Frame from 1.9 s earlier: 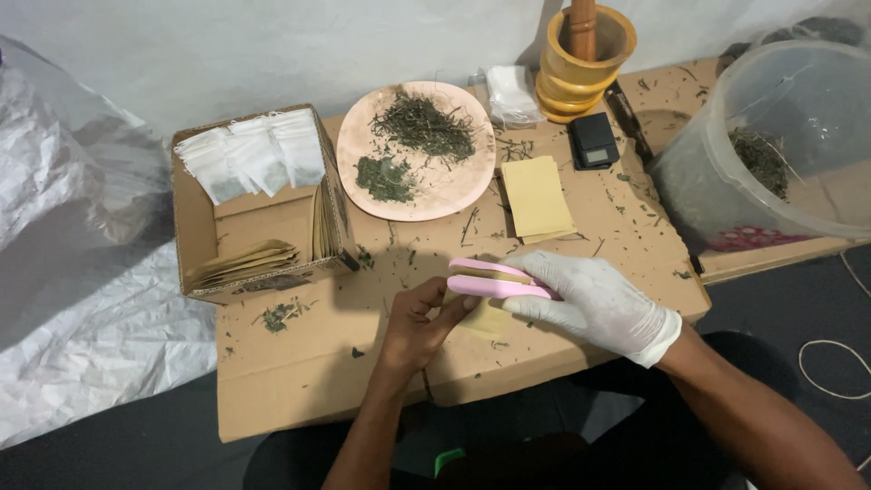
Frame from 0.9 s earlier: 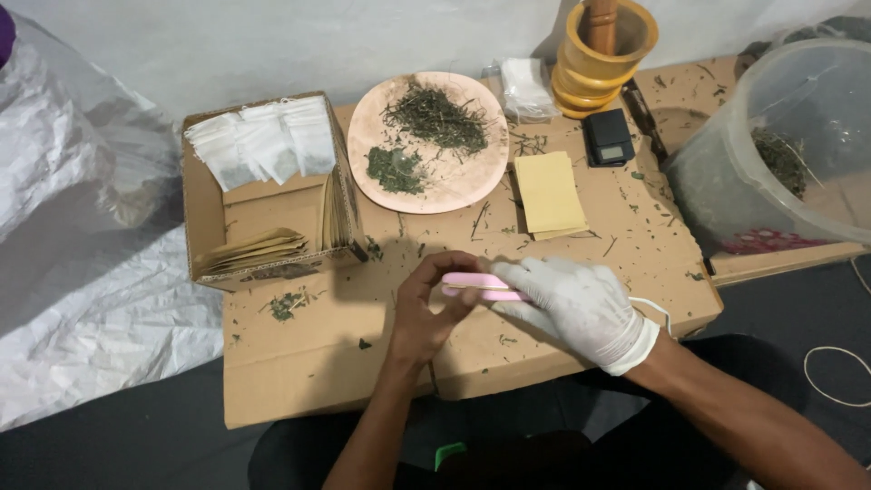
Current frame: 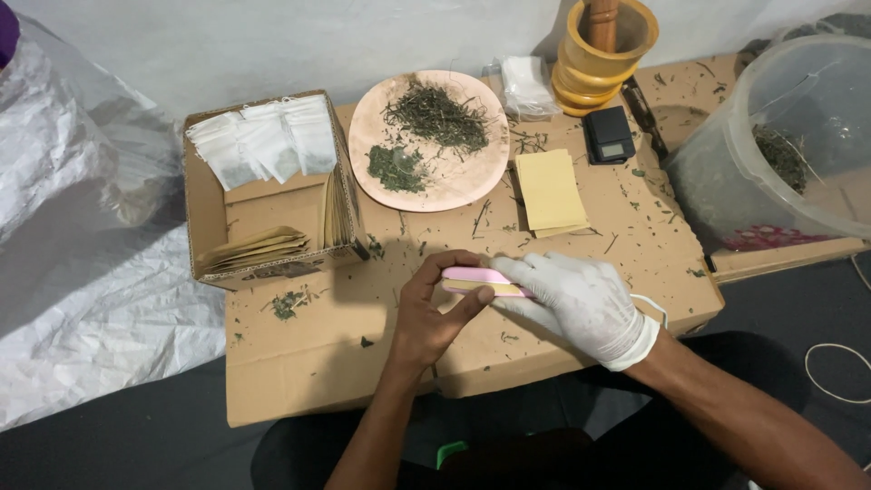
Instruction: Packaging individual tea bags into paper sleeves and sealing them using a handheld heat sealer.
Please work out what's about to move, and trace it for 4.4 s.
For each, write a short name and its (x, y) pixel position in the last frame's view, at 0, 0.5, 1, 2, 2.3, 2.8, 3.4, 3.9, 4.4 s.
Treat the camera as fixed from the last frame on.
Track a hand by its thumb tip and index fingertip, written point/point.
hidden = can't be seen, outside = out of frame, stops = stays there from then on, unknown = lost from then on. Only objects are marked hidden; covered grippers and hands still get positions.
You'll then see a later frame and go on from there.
brown paper sleeve: (498, 290) (495, 287) (494, 287) (483, 290) (481, 290) (472, 299) (484, 294) (482, 292) (479, 300)
left hand: (496, 295)/(478, 263) (475, 287)/(467, 259) (472, 284)/(464, 260) (465, 281)/(459, 277) (471, 280)/(459, 279) (452, 268)/(454, 277) (484, 291)/(473, 254) (466, 278)/(464, 243) (480, 291)/(471, 257)
right hand: (502, 299)/(489, 268) (505, 297)/(493, 266) (505, 298)/(495, 268) (492, 313)/(481, 281) (494, 315)/(476, 264) (495, 315)/(483, 276) (506, 297)/(510, 261) (507, 296)/(511, 260) (503, 303)/(504, 271)

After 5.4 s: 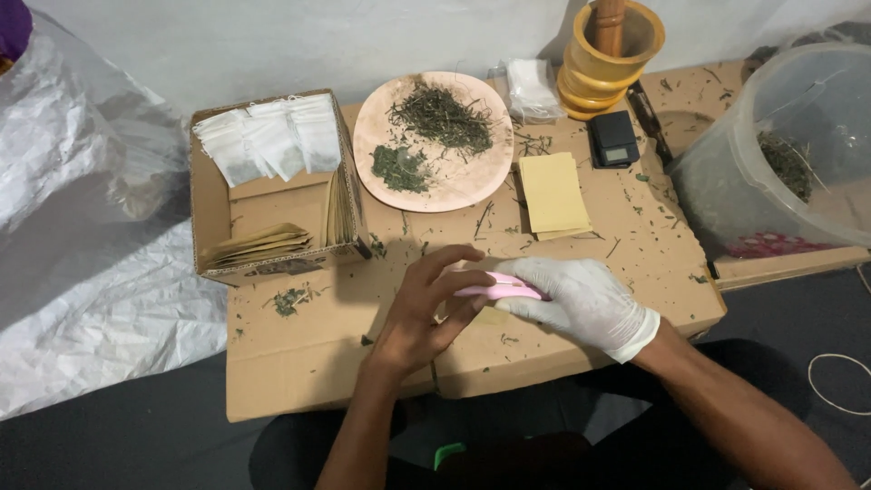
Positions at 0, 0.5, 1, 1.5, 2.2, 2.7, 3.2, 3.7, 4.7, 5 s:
pink handheld heat sealer: (509, 287) (508, 288) (509, 283) (510, 279) (514, 270) (513, 272) (514, 271) (508, 281) (507, 278) (508, 274)
left hand: (482, 300)/(492, 282) (490, 301)/(500, 291) (478, 293)/(484, 284) (468, 287)/(474, 274) (479, 315)/(480, 299) (478, 316)/(481, 308) (478, 316)/(479, 314) (482, 304)/(477, 322) (482, 297)/(476, 321) (478, 297)/(474, 316)

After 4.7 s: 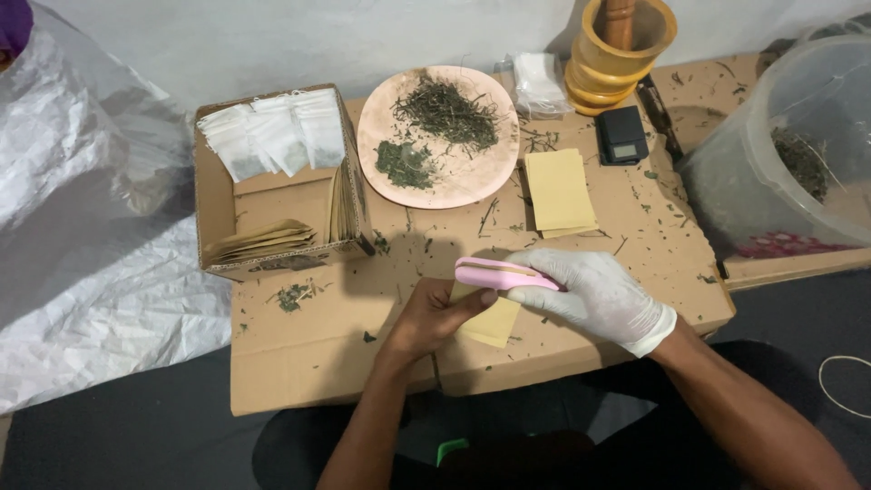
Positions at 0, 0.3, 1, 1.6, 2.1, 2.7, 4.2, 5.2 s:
pink handheld heat sealer: (512, 276) (514, 273) (521, 271) (530, 276) (615, 241) (659, 224) (641, 223) (637, 223)
brown paper sleeve: (489, 310) (488, 307) (495, 307) (502, 310) (461, 283) (235, 198) hidden hidden
left hand: (486, 296)/(481, 319) (483, 295)/(479, 315) (486, 286)/(474, 319) (492, 289)/(470, 319) (451, 277)/(459, 270) (226, 198)/(210, 165) (313, 195)/(314, 189) (289, 200)/(276, 227)
right hand: (514, 300)/(502, 268) (515, 298)/(502, 262) (520, 296)/(511, 262) (532, 302)/(522, 263) (617, 269)/(609, 227) (648, 243)/(674, 220) (625, 241)/(659, 233) (623, 236)/(657, 231)

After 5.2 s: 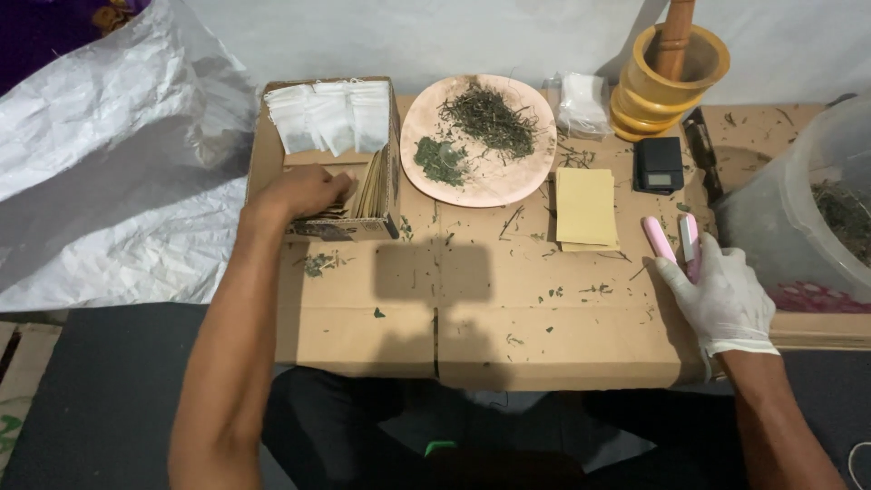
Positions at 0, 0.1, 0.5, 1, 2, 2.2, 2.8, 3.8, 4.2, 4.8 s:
pink handheld heat sealer: (678, 253) (679, 253) (670, 253) (685, 275) stops
white tea bag: hidden hidden hidden hidden hidden hidden hidden (337, 114) (396, 150) (525, 240)
left hand: (345, 177)/(328, 200) (342, 168)/(328, 193) (383, 203)/(377, 223) (467, 292)/(464, 280) (454, 286)/(451, 281) (427, 284)/(425, 276) (354, 131)/(339, 131) (334, 121)/(326, 124) (385, 175)/(382, 167) (473, 229)/(468, 246)
right hand: (660, 262)/(697, 265) (661, 262)/(699, 267) (647, 258)/(666, 238) (539, 292)/(531, 281) (537, 296)/(531, 285) (536, 294)/(528, 282) (537, 292)/(530, 276) (537, 294)/(530, 278) (539, 267)/(526, 239) (529, 223)/(530, 231)

